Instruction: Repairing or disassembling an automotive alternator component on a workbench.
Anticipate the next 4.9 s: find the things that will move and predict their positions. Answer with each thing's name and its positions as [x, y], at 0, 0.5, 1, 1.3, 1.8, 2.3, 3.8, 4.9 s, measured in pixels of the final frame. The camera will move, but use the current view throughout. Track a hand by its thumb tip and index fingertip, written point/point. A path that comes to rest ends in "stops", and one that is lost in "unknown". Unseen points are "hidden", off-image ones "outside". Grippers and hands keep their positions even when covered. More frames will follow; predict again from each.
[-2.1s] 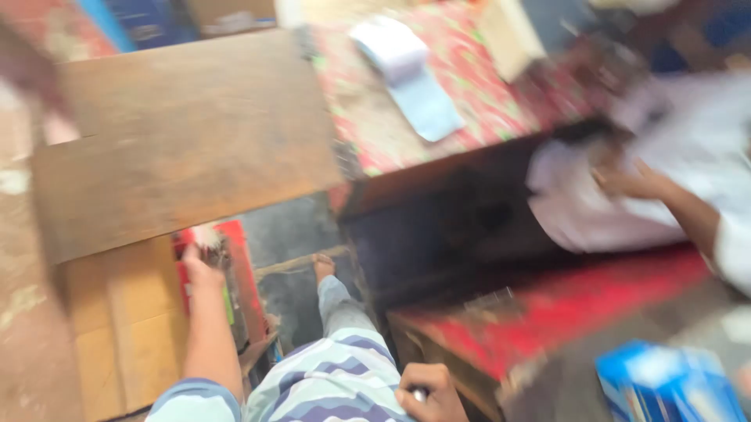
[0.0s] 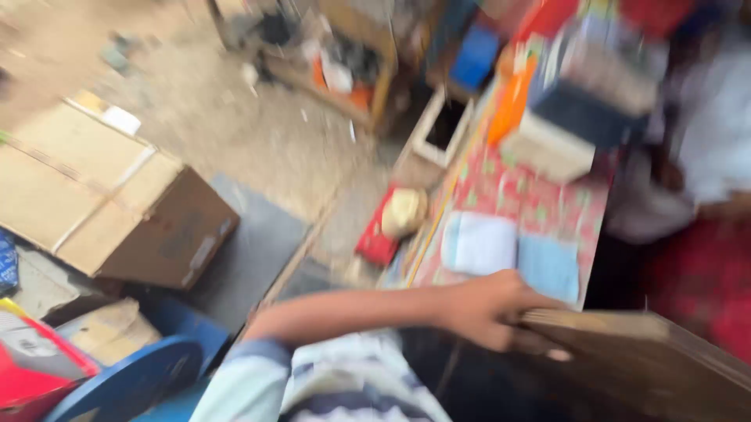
hinged wooden counter flap: [645, 363] outside outside outside outside outside hidden hidden
steel socket: hidden [308, 265] [334, 280] [335, 300] [310, 297] [333, 255] outside hidden
left hand: [552, 361]/[582, 331] outside outside outside outside [335, 391]/[364, 404] outside outside
right hand: [503, 410]/[486, 399] [310, 277]/[310, 250] [336, 288]/[341, 268] [344, 323]/[331, 291] [305, 301]/[315, 281] [331, 256]/[337, 237] outside outside

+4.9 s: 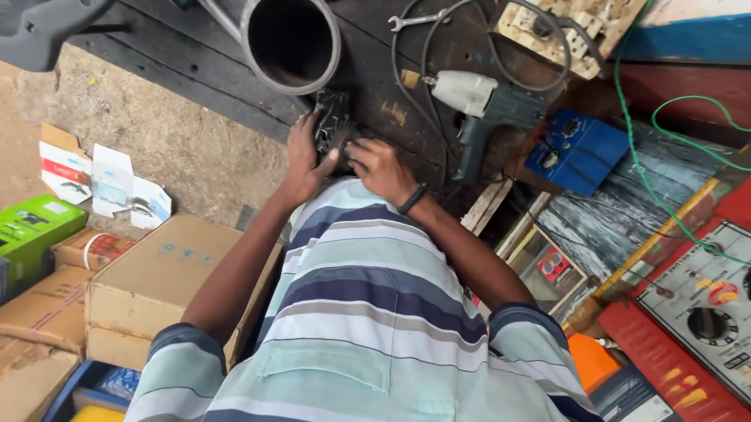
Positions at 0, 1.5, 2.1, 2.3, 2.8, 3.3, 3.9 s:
steel socket: hidden [356, 156] [376, 149] [386, 141] [435, 172] [425, 172] [428, 180]
alternator housing with rotor: [333, 131] [327, 142] [347, 141] [355, 135] [406, 156] [399, 152] [393, 155]
grey electric impact wrench: [487, 103] [489, 131] [452, 205] [460, 222] [491, 252] [497, 227] [500, 210]
outer pulley disc: [347, 153] [347, 153] [364, 146] [376, 140] [424, 169] [415, 167] [410, 172]
left hand: [339, 155]/[315, 112] [290, 180]/[292, 129] [330, 160]/[334, 116] [337, 154]/[344, 114] [390, 169]/[407, 137] [384, 168]/[392, 127] [374, 169]/[385, 151]
right hand: [353, 164]/[348, 146] [466, 176]/[460, 154] [430, 233]/[428, 213] [434, 249]/[434, 230] [456, 271]/[459, 252] [468, 252]/[464, 241] [480, 241]/[477, 228]

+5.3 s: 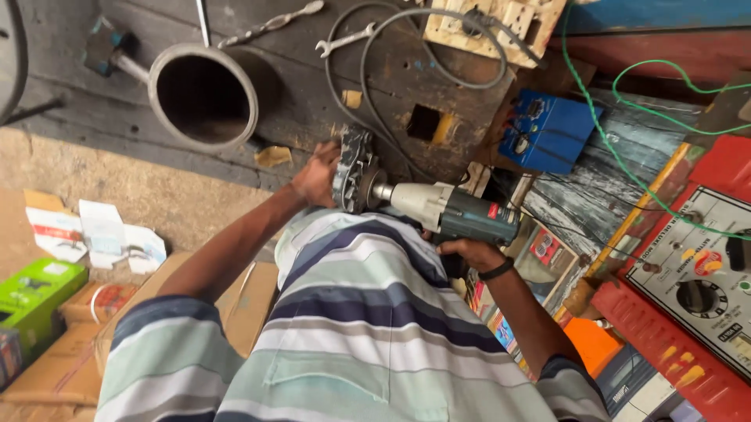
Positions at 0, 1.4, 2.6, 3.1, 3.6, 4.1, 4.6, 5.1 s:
grey electric impact wrench: [453, 212] [454, 217] [453, 216] [450, 215] [449, 217] [453, 219] [457, 213] [454, 192]
right hand: [438, 251]/[426, 232] [437, 257]/[425, 240] [437, 258]/[429, 240] [436, 256]/[430, 238] [434, 257]/[430, 242] [433, 257]/[428, 240] [442, 258]/[422, 233] [457, 236]/[434, 220]

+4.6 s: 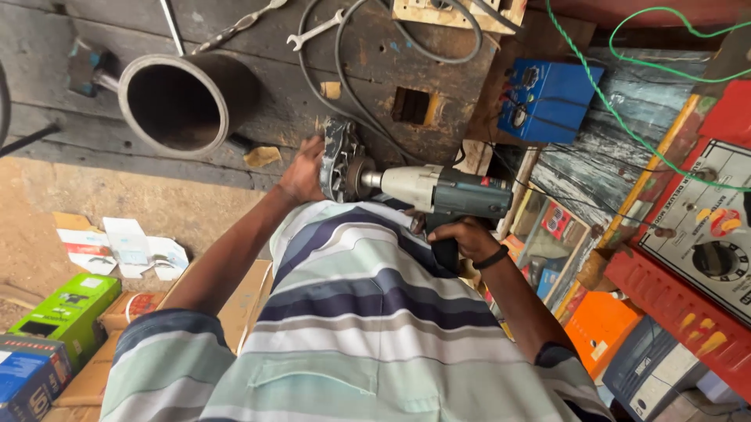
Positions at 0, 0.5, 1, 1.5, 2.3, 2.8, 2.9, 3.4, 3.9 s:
steel socket: [371, 179] [372, 177] [376, 182] [399, 193] [402, 258] [317, 308] [296, 319] [73, 225] outside
grey electric impact wrench: [444, 191] [442, 171] [440, 171] [462, 185] [456, 223] [402, 244] [389, 243] [362, 233] [361, 220]
left hand: [339, 193]/[340, 150] [341, 194]/[343, 149] [342, 195]/[345, 157] [329, 195]/[319, 143] [404, 313]/[407, 266] [329, 317]/[333, 302] [310, 327]/[315, 315] [107, 229]/[90, 213] outside
right hand: [432, 239]/[410, 215] [449, 215]/[425, 201] [454, 212]/[426, 203] [477, 228]/[446, 218] [471, 274]/[438, 262] [419, 293]/[389, 281] [409, 293]/[379, 283] [378, 282]/[355, 270] [375, 273]/[356, 253]

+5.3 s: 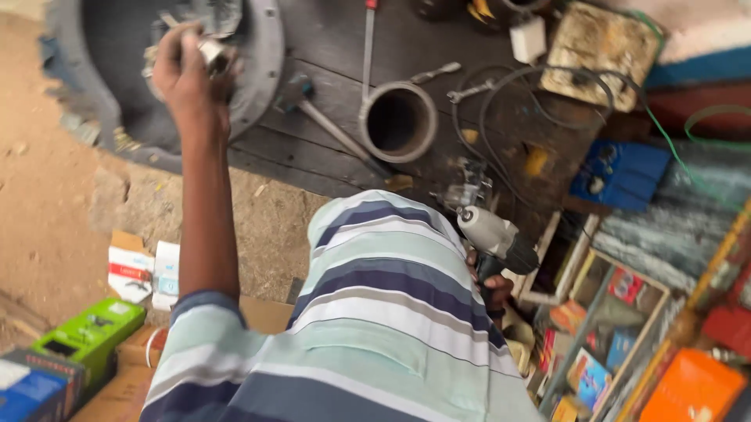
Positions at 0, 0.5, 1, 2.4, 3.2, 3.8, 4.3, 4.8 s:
steel socket: [211, 54] [375, 220] hidden [511, 131] [506, 123] [527, 128] stops
alternator housing with rotor: [469, 188] [469, 188] [469, 188] [469, 188] [469, 196] [460, 192] [463, 196] [448, 181]
grey electric impact wrench: [499, 240] [555, 261] [574, 183] [588, 149] [575, 148] [581, 152] stops
small metal shaft nut: hidden hidden hidden hidden hidden [481, 206] [486, 215] [469, 194]
outer pulley disc: [488, 208] [488, 208] [488, 208] [488, 208] [490, 210] [476, 205] [469, 208] [442, 181]
left hand: [206, 41]/[203, 24] [394, 223]/[395, 209] [426, 171]/[435, 153] [525, 129]/[523, 123] [497, 216]/[457, 172] [490, 212]/[457, 176] [459, 214]/[452, 176] [434, 185]/[442, 182]
right hand: [485, 263]/[467, 237] [526, 288]/[515, 264] [557, 214]/[538, 198] [567, 162]/[561, 165] [545, 180]/[556, 184] [495, 205]/[480, 198] [483, 218]/[503, 191] [462, 214]/[468, 199]

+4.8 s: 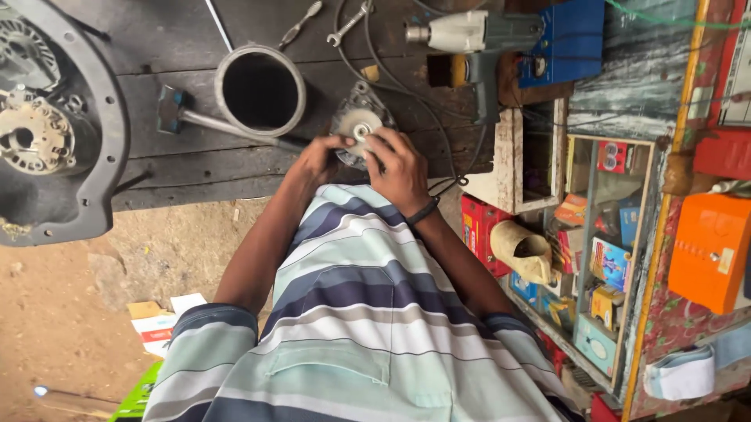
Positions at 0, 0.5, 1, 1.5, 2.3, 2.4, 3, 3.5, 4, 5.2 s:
alternator housing with rotor: [360, 127] [368, 148] [381, 152] [383, 148] [384, 152] [381, 149] [376, 138] [381, 140] [375, 138] [390, 155]
small metal shaft nut: [361, 131] [364, 167] [383, 177] [388, 136] hidden hidden hidden hidden hidden hidden
outer pulley disc: [360, 129] [366, 165] [385, 169] [389, 160] [394, 161] [387, 163] [381, 151] [430, 142] [385, 145] [346, 122]
inner pulley disc: hidden hidden hidden hidden hidden hidden hidden [380, 145] [374, 150] [327, 130]
left hand: [346, 138]/[359, 131] [352, 138]/[360, 126] [369, 141]/[373, 137] [371, 139]/[374, 136] [367, 149]/[372, 136] [367, 148]/[374, 141] [365, 128]/[374, 130] [358, 123]/[367, 128] [363, 127]/[369, 130] [370, 132]/[376, 125]
right hand: [366, 155]/[362, 137] [363, 178]/[365, 164] [378, 178]/[389, 169] [389, 138]/[389, 129] [330, 108]/[328, 77] [392, 129]/[401, 101] [373, 172]/[378, 125] [404, 145]/[409, 131] [367, 171]/[379, 128] [312, 148]/[306, 126]

